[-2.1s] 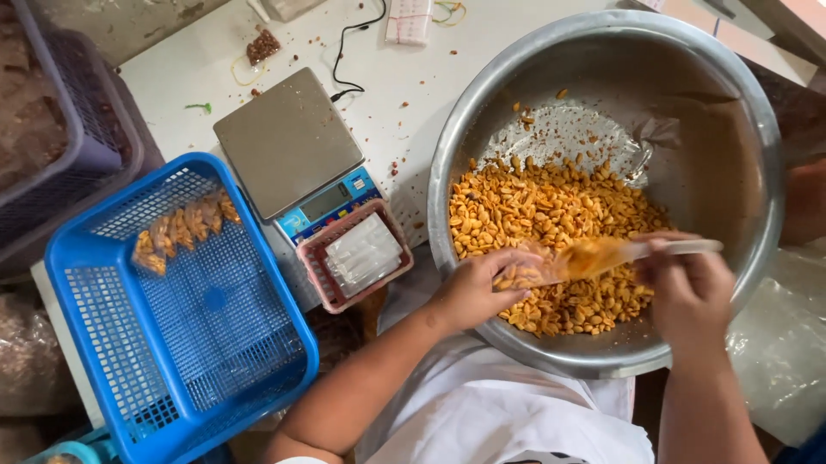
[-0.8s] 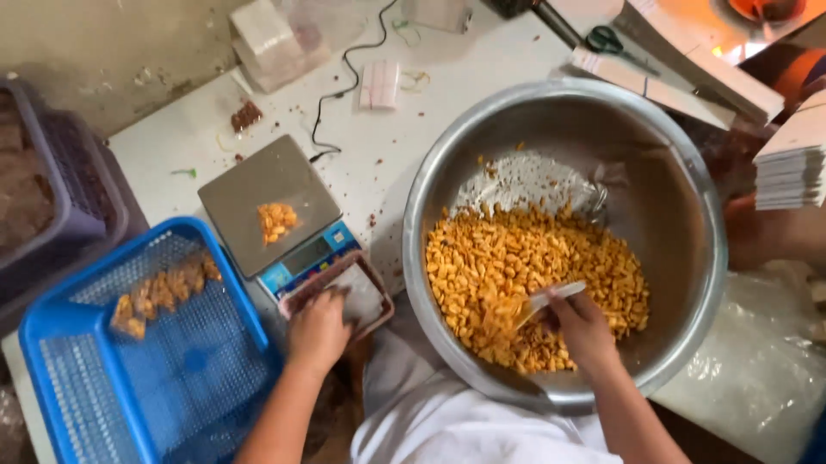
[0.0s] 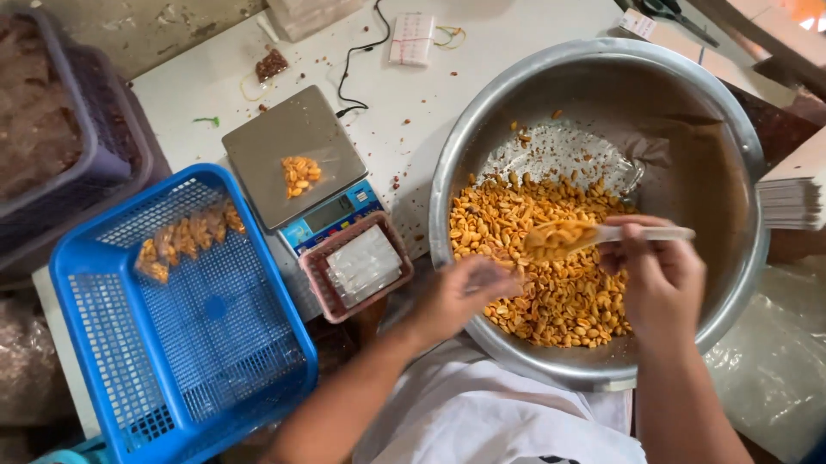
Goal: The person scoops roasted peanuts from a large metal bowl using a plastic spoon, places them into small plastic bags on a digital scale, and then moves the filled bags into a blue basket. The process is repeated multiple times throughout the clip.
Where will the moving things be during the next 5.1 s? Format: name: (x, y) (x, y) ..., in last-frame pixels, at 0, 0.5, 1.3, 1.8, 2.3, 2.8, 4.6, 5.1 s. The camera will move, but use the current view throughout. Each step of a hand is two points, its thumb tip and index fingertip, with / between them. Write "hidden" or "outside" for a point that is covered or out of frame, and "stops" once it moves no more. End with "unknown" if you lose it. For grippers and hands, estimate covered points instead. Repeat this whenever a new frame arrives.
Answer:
white plastic spoon: (598, 235) (636, 239) (580, 285) (647, 284) (710, 284) (589, 296) hidden hidden
small clear peanut bag: (302, 174) (302, 174) (302, 178) (146, 261) stops
small clear peanut bag: (497, 276) (518, 264) (280, 154) (283, 153) (283, 153) (283, 153) (273, 162) (207, 217)
small clear peanut bag: hidden hidden hidden hidden hidden hidden (265, 140) (288, 181)
left hand: (506, 284)/(507, 282) (507, 268)/(519, 253) (287, 169)/(293, 163) (177, 268)/(142, 252) (261, 230)/(259, 244) (350, 287)/(355, 253) (313, 168)/(283, 137) (228, 228)/(222, 216)
right hand: (627, 232)/(608, 232) (661, 272)/(648, 248) (601, 276)/(597, 274) unknown

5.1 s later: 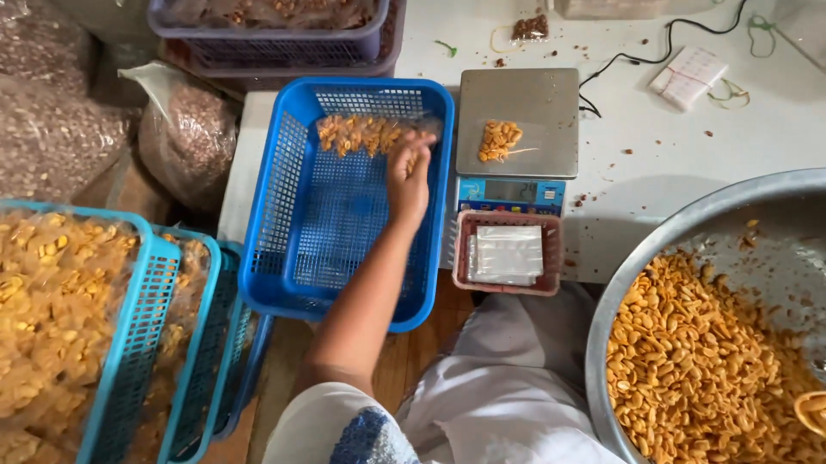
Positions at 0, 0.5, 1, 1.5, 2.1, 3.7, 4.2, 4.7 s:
white plastic spoon: hidden outside (711, 396) (758, 389) outside hidden hidden (726, 456)
small clear peanut bag: (419, 133) (425, 166) (417, 175) stops
small clear peanut bag: (501, 140) (501, 140) (501, 140) (501, 140) (501, 140) (402, 166) stops
small clear peanut bag: hidden hidden hidden (569, 266) (674, 358) (513, 119) stops
left hand: (433, 153)/(433, 139) (460, 168)/(433, 147) (489, 270)/(513, 264) (584, 266)/(596, 275) (681, 389)/(702, 355) (421, 188)/(405, 160) (405, 162)/(402, 157) (404, 179)/(404, 153)

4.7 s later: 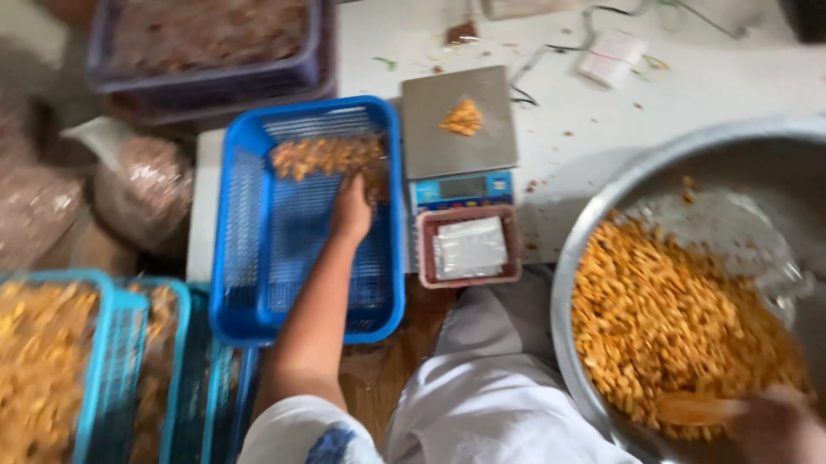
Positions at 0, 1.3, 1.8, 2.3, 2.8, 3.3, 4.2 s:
white plastic spoon: (723, 410) (798, 340) (816, 348) (811, 347) (740, 339) (788, 350) outside
small clear peanut bag: (462, 117) (462, 117) (462, 117) (462, 117) (469, 129) (642, 306) (510, 190)
small clear peanut bag: hidden (653, 330) (664, 335) (603, 304) (492, 110) (357, 187) (357, 187)
left hand: (367, 193)/(363, 168) (660, 346)/(653, 338) (655, 361)/(681, 332) (592, 275)/(625, 289) (518, 132)/(511, 95) (654, 335)/(684, 311) (522, 191)/(532, 186)
right hand: (728, 398)/(736, 412) outside/(823, 339) outside outside (767, 349)/(757, 341) (822, 358)/(806, 352) outside

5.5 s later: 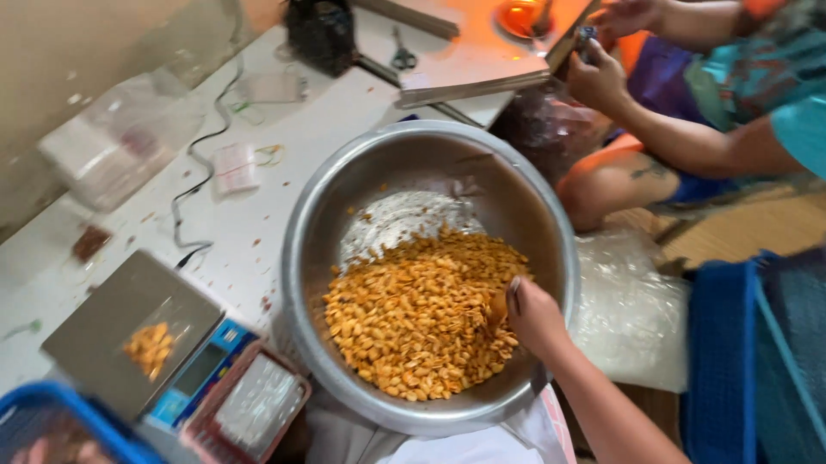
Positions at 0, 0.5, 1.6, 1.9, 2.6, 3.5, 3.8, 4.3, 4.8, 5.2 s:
white plastic spoon: (503, 307) (464, 312) (436, 271) (494, 255) (471, 285) (495, 274) (494, 283) (471, 285) (479, 278) (502, 269)
small clear peanut bag: (152, 345) (152, 345) (152, 345) (152, 345) (214, 337) (187, 365) (107, 315) (109, 377) (109, 377) (117, 355)
small clear peanut bag: hidden hidden (389, 338) (236, 326) (109, 335) (109, 335) (104, 347) (293, 375) (394, 372) (117, 381)
right hand: (507, 290)/(515, 299) (472, 300)/(468, 304) (450, 257)/(445, 259) (505, 261)/(499, 246) (485, 272)/(481, 273) (517, 258)/(502, 261) (516, 267)/(503, 269) (489, 278)/(482, 276) (501, 274)/(497, 273) (524, 263)/(513, 257)

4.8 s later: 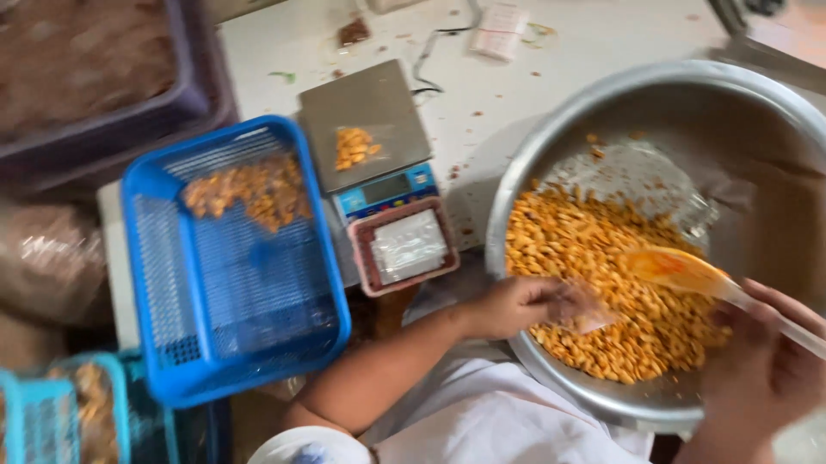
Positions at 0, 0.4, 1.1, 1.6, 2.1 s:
white plastic spoon: (725, 290) (725, 299) (651, 310) (609, 317) (653, 292)
small clear peanut bag: (356, 146) (350, 136) (238, 204) stops
small clear peanut bag: (577, 308) (345, 155) (251, 201) (248, 213) (248, 213)
left hand: (571, 312)/(586, 306) (375, 163)/(375, 141) (273, 221)/(247, 197) (400, 269)/(409, 246) (436, 212)/(452, 220)

